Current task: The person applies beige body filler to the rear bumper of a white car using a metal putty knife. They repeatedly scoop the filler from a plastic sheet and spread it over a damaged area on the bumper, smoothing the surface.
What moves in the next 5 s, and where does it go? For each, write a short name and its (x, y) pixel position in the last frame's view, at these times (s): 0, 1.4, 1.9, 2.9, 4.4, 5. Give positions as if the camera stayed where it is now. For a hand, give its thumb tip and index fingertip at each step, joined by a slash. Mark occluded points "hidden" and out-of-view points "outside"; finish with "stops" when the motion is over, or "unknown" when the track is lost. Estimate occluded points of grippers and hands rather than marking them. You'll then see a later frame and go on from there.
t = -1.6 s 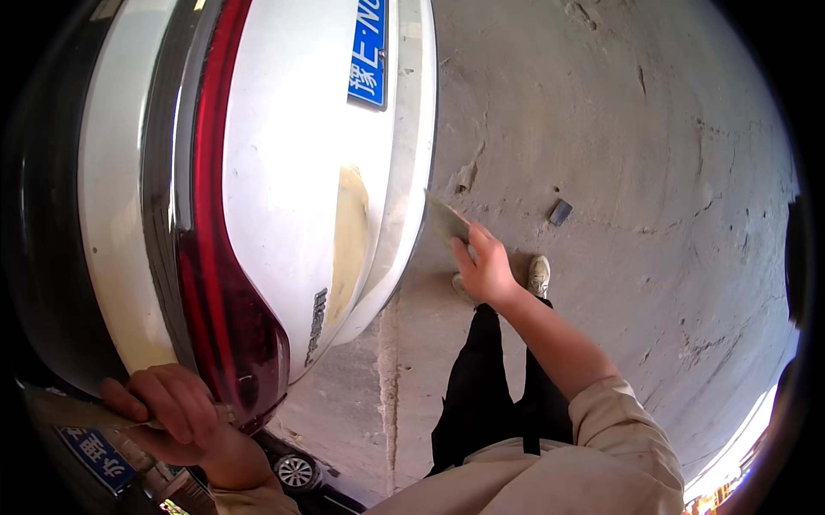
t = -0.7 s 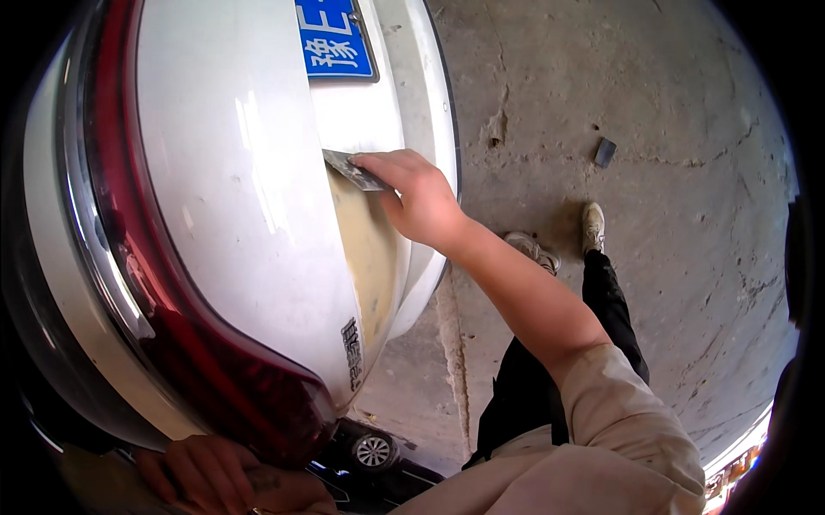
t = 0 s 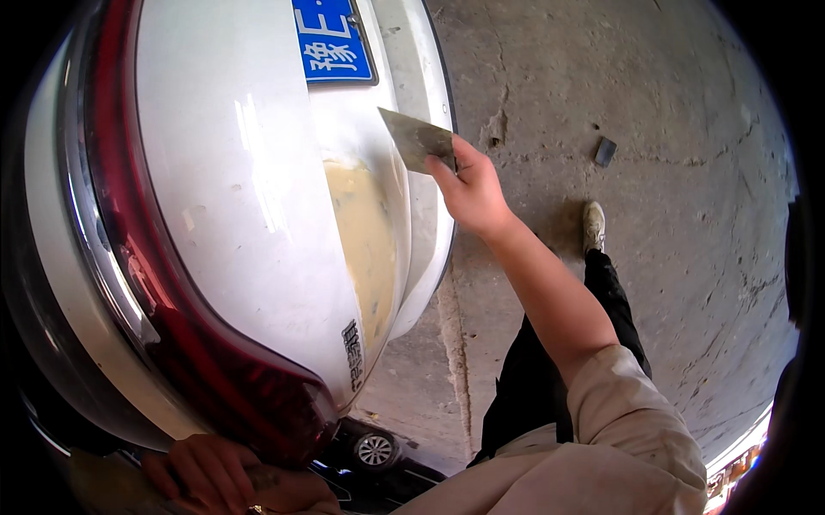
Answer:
rectangular metal filler spreader: (420, 142) hidden hidden (649, 427) (517, 473) (529, 319)
wide filler-coated putty knife: (113, 480) outside outside outside (453, 408) (106, 497)
left hand: (167, 496)/(172, 482) outside outside outside (500, 443)/(494, 425) outside/(184, 506)

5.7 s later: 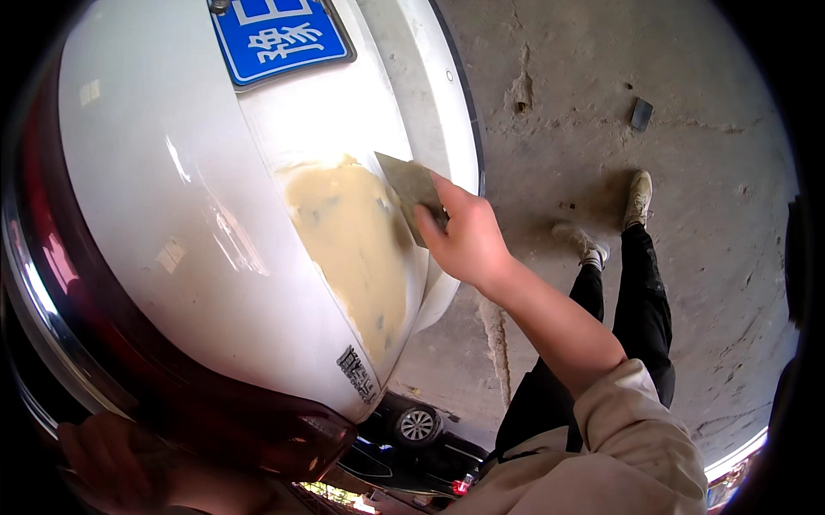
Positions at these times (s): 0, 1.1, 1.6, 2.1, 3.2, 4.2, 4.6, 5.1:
rectangular metal filler spreader: (414, 196) (419, 162) (406, 196) (378, 215) (390, 189) (481, 205) (628, 416) (431, 360)
wide filler-coated putty knife: hidden hidden hidden hidden hidden hidden (340, 436) (70, 386)
right hand: (426, 210)/(420, 169) (438, 182)/(429, 149) (421, 221)/(412, 188) (407, 251)/(387, 210) (420, 222)/(403, 190) (492, 237)/(485, 218) (577, 440)/(585, 434) (473, 366)/(451, 321)

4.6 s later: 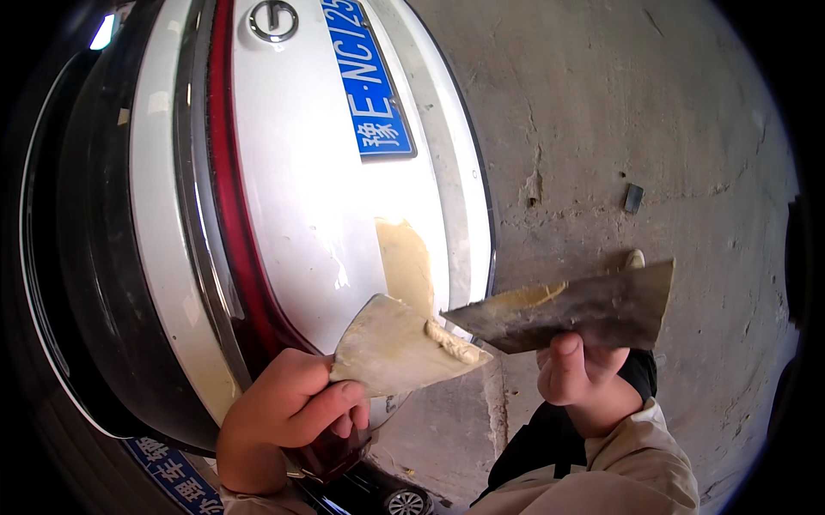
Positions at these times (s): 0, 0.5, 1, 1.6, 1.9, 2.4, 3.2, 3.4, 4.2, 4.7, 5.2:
rectangular metal filler spreader: (567, 310) (455, 328) (438, 250) (416, 275) (420, 293) (527, 270) (457, 259) (439, 256) (416, 296) (420, 315) (420, 335)
wide filler-coated putty knife: (397, 350) (221, 252) (162, 299) (163, 303) (167, 303) (303, 308) (167, 246) (161, 252) (170, 280) (183, 280) (183, 301)
left hand: (352, 383)/(361, 403) (215, 320)/(270, 299) (155, 320)/(200, 274) (158, 317)/(195, 267) (160, 313)/(198, 267) (264, 338)/(306, 349) (165, 314)/(233, 279) (164, 316)/(228, 285) (162, 309)/(223, 289) (171, 303)/(229, 282) (169, 318)/(225, 292)
right hand: (544, 335)/(543, 318) (481, 339)/(469, 296) (450, 274)/(443, 240) (445, 303)/(426, 275) (441, 315)/(423, 292) (519, 316)/(531, 275) (469, 279)/(467, 253) (452, 280)/(444, 249) (442, 322)/(420, 292) (441, 333)/(420, 315) (441, 349)/(420, 345)

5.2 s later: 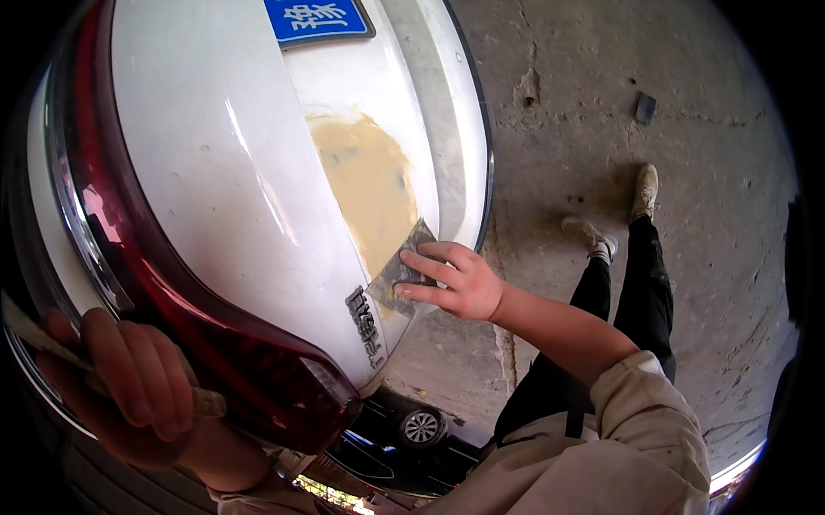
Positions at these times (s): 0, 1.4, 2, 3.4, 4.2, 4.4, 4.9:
rectangular metal filler spreader: (404, 270) (681, 243) (467, 278) (424, 117) (356, 128) (355, 136) (362, 155)
wide filler-coated putty knife: (41, 339) (352, 324) (80, 270) (33, 340) hidden (25, 339) (24, 346)
left hand: (50, 356)/(64, 313) (296, 398)/(313, 409) (77, 360)/(146, 328) (46, 349)/(73, 341) (50, 357)/(75, 348) stops
right hand: (432, 285)/(403, 285) (651, 330)/(712, 245) (503, 289)/(471, 252) (450, 137)/(430, 110) (385, 137)/(357, 120) (381, 145)/(356, 127) (387, 162)/(365, 141)

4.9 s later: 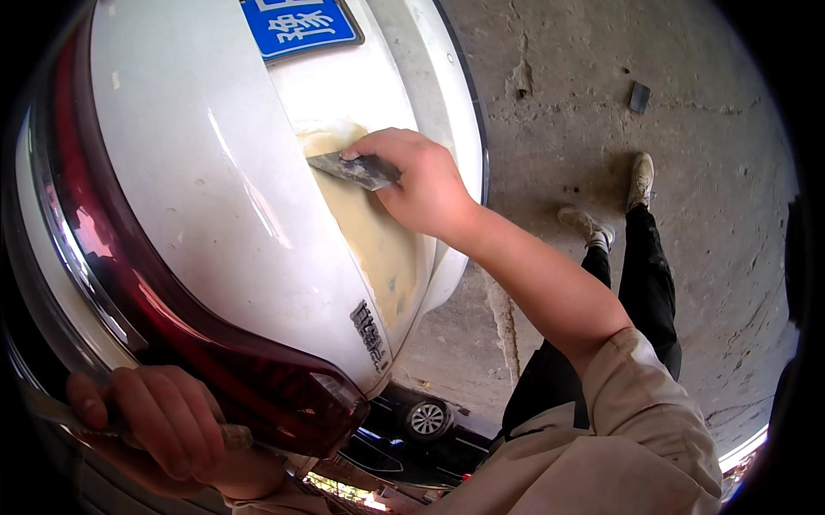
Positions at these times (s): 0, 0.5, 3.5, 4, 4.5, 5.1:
rectangular metal filler spreader: (356, 170) (371, 187) (389, 249) (387, 224) (516, 211) (693, 468)
wide filler-coated putty knife: (54, 411) (57, 400) hidden hidden (66, 168) (513, 513)
left hand: (80, 414)/(103, 408) (70, 397)/(93, 391) unknown
right hand: (380, 175)/(357, 156) (391, 192)/(367, 172) (396, 249)/(394, 239) (395, 234)/(386, 227) (516, 222)/(524, 201) (675, 477)/(696, 467)

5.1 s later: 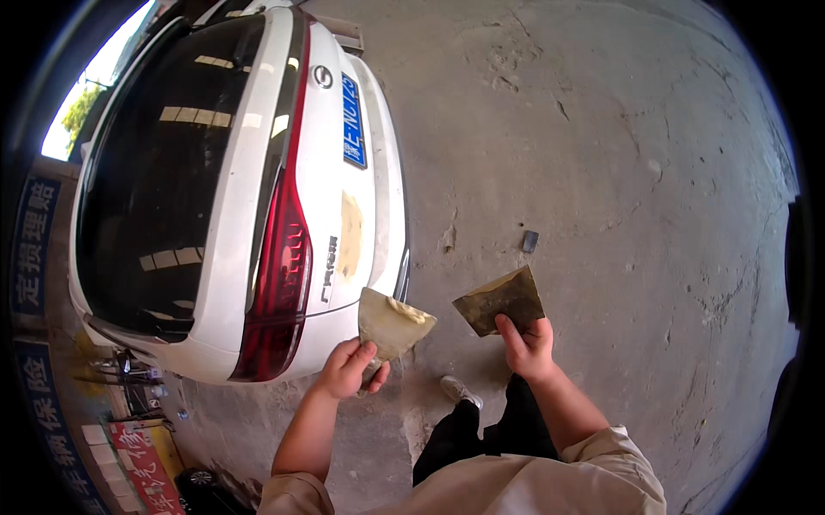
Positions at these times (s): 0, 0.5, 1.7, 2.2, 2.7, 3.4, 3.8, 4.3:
rectangular metal filler spreader: (500, 303) (433, 457) (511, 429) (529, 391) (543, 333) (507, 312) (515, 280) (412, 224)
wide filler-coated putty knife: (389, 327) (401, 415) (436, 449) (465, 420) (434, 339) (457, 297) (463, 280) (438, 322)
left hand: (371, 341)/(387, 353) (383, 432)/(401, 441) (421, 470)/(445, 479) (446, 445)/(471, 456) (428, 364)/(455, 367) (466, 306)/(470, 310) (474, 287)/(478, 290) (452, 325)/(456, 327)
right hand: (500, 322)/(504, 303) (455, 446)/(418, 472) (531, 432)/(512, 427) (544, 368)/(529, 373) (552, 321)/(546, 321) (504, 309)/(502, 307) (520, 275)/(520, 269) (420, 237)/(406, 228)

